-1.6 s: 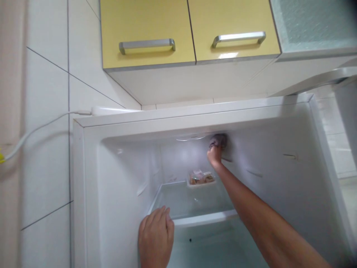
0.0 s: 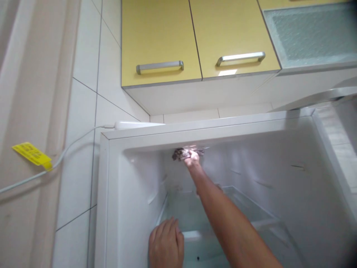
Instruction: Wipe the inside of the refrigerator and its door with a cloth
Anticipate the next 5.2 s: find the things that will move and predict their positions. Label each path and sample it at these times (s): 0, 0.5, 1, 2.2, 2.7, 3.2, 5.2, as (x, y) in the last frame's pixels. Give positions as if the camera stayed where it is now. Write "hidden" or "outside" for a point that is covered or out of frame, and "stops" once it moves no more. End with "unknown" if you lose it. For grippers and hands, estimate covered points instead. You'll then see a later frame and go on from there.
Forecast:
gray-brown patterned cloth: (185, 154) (177, 155) (166, 157) hidden hidden (166, 152) hidden

